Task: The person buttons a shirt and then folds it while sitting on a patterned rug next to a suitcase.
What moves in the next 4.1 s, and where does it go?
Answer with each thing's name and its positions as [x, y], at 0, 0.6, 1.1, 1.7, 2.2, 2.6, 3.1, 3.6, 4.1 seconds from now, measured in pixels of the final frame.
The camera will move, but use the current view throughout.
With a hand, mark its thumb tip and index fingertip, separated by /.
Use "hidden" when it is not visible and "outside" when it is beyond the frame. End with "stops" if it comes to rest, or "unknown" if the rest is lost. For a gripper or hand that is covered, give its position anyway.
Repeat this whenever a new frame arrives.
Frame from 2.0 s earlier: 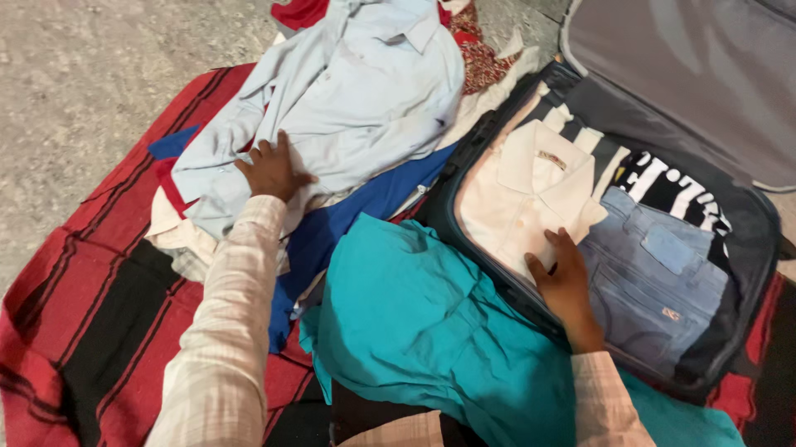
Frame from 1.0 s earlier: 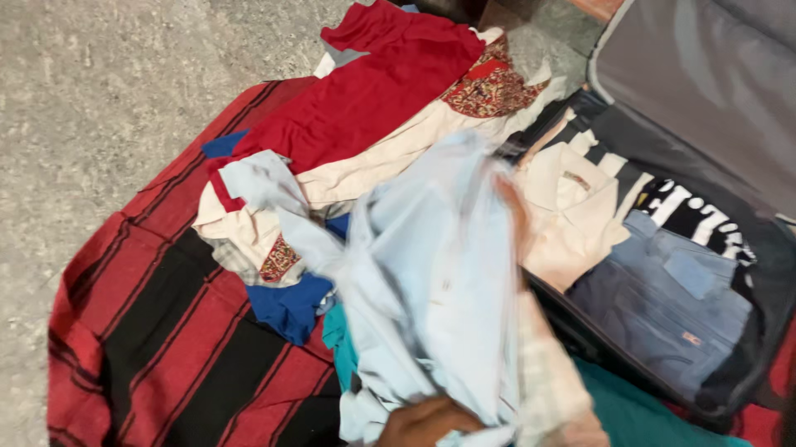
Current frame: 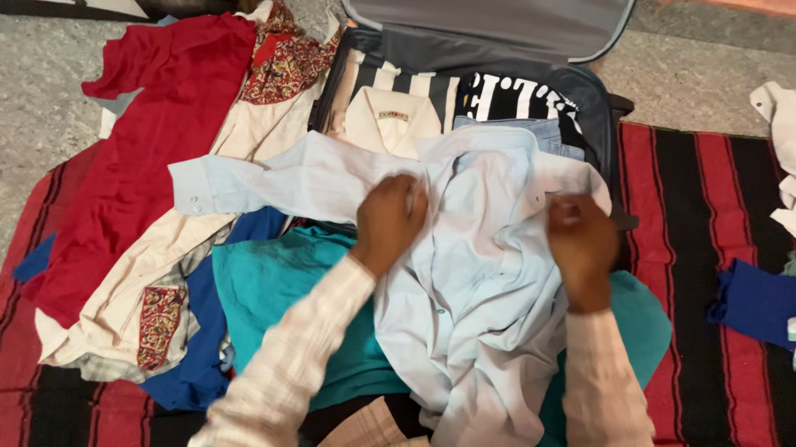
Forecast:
light blue button-up shirt: [479, 267] [475, 247] [464, 258] [459, 260] [460, 261] [459, 258] stops
left hand: [422, 191]/[414, 186] [440, 161]/[428, 149] [452, 200]/[450, 188] [449, 197]/[446, 199] [453, 203]/[452, 209] [448, 203]/[449, 192] [450, 196]/[473, 175] [451, 202]/[454, 186] [455, 202]/[465, 172]
right hand: [551, 202]/[563, 205] [527, 159]/[525, 161] [472, 200]/[474, 198] [459, 209]/[463, 204] [454, 209]/[465, 200] [458, 204]/[473, 197] [458, 207]/[469, 199] [463, 202]/[468, 199] [467, 208]/[470, 199]

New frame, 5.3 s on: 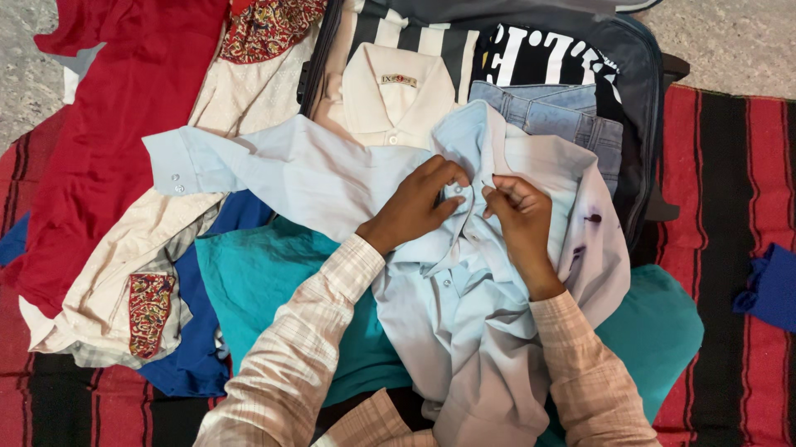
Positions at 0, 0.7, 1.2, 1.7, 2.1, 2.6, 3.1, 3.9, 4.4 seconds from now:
left hand: [459, 205]/[463, 185] [461, 197]/[459, 182] [454, 201]/[479, 173] [461, 199]/[467, 184] [461, 209]/[480, 184] [463, 202]/[467, 175] [461, 202]/[465, 176] [470, 211]/[475, 171] [448, 147]/[432, 138]
right hand: [486, 191]/[488, 183] [475, 196]/[479, 187] [466, 205]/[475, 193] [473, 202]/[478, 196] [483, 202]/[484, 200] [473, 200]/[479, 194] [479, 199]/[476, 193] [501, 193]/[504, 190] [549, 129]/[554, 113]

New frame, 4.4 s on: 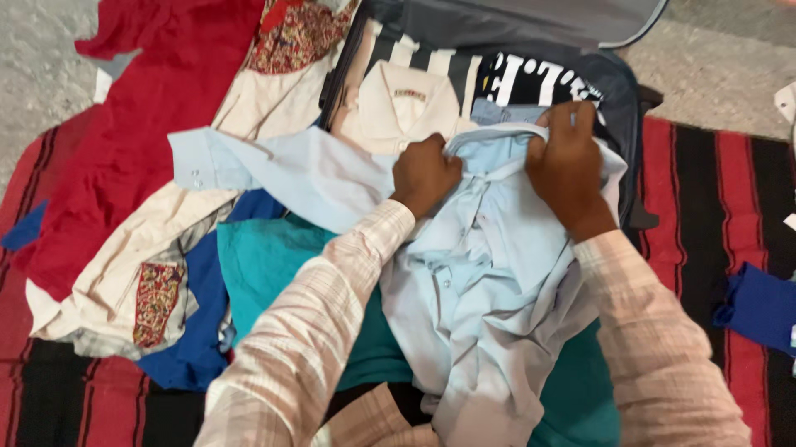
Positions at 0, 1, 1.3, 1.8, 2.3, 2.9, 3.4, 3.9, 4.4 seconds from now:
light blue button-up shirt: [475, 248] [482, 198] [480, 208] stops
left hand: [456, 154]/[442, 147] [472, 107]/[477, 93] [463, 154]/[462, 151] [473, 164]/[471, 160] [476, 154]/[472, 159] [472, 153]/[473, 159] [475, 157]/[470, 161] [472, 158]/[470, 160] [477, 160]/[472, 155]
right hand: [545, 137]/[548, 123] [554, 98]/[551, 88] [475, 160]/[489, 150] [484, 169]/[493, 160] [487, 161]/[488, 154] [484, 163]/[483, 153] [479, 162]/[484, 154] [480, 162]/[484, 159] [485, 163]/[486, 162]

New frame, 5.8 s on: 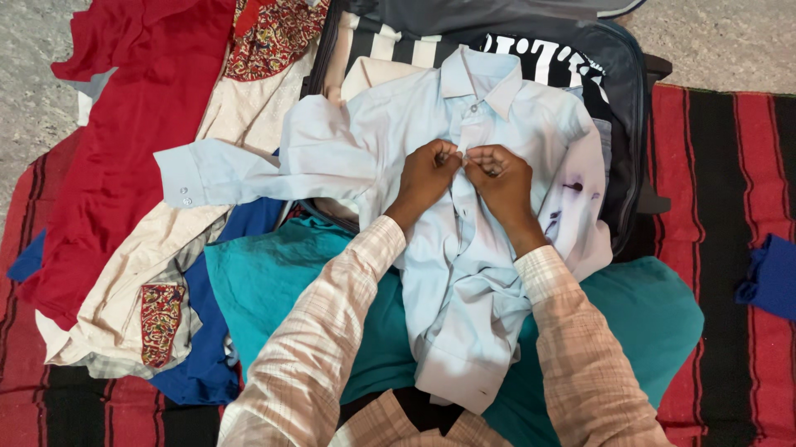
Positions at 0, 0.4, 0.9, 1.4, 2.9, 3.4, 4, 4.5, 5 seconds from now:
left hand: [459, 155]/[459, 157] [460, 154]/[456, 153] [455, 218]/[444, 199] [438, 235]/[445, 225] [454, 250]/[451, 247] [453, 250]/[447, 229] [447, 236]/[441, 231] [452, 245]/[446, 236] [455, 241]/[452, 232]
right hand: [466, 165]/[470, 152] [468, 163]/[470, 151] [481, 213]/[492, 200] [474, 224]/[497, 219] [491, 260]/[487, 249] [476, 257]/[477, 250] [481, 256]/[481, 247] [466, 252]/[471, 246] [474, 252]/[481, 255]

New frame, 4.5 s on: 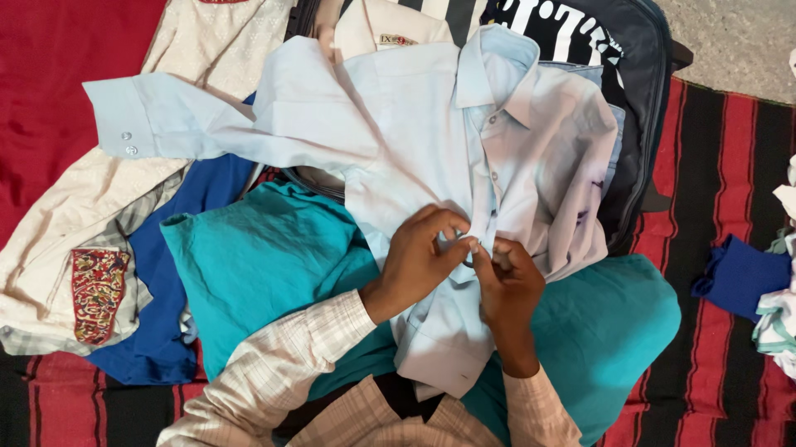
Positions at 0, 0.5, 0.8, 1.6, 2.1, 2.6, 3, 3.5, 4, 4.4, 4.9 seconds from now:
left hand: [468, 243]/[462, 231] [469, 235]/[466, 226] [468, 246]/[464, 233] [466, 241]/[461, 229] [464, 240]/[454, 242] [463, 233]/[456, 237] [463, 236]/[457, 238] [467, 245]/[453, 246] [465, 239]/[460, 238] stops
right hand: [475, 247]/[481, 239] [482, 246]/[488, 249] [486, 245]/[496, 250] [506, 244]/[509, 248] [470, 248]/[481, 245] [464, 258]/[473, 245] [471, 249]/[473, 240] [467, 250]/[476, 244] [467, 250]/[473, 243] [469, 251]/[474, 242] [464, 249]/[467, 243]

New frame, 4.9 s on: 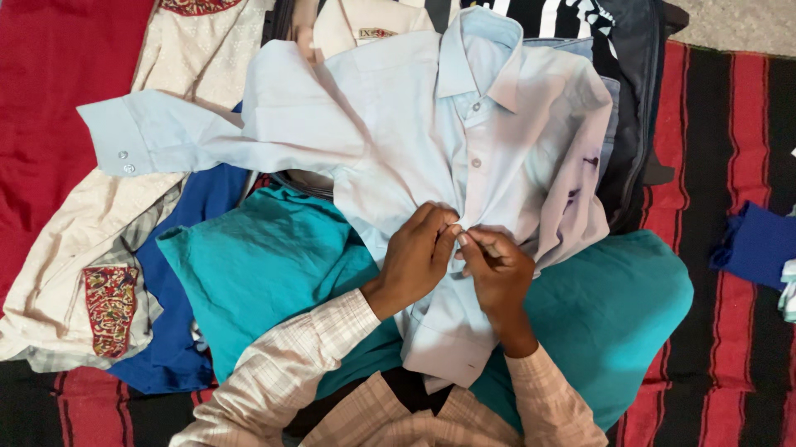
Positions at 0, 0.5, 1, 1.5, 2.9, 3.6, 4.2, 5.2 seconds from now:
light blue button-up shirt: [461, 186] [461, 184] [466, 193] [480, 77] [471, 215] [454, 175] [465, 172] [466, 176]
left hand: [457, 229]/[453, 225] [459, 223]/[453, 223] [389, 67]/[376, 37] unknown
right hand: [463, 239]/[466, 233] [468, 233]/[463, 231] [573, 84]/[596, 71] outside [517, 296]/[517, 279] [471, 217]/[475, 204] [478, 222]/[477, 217] [464, 228]/[480, 220]

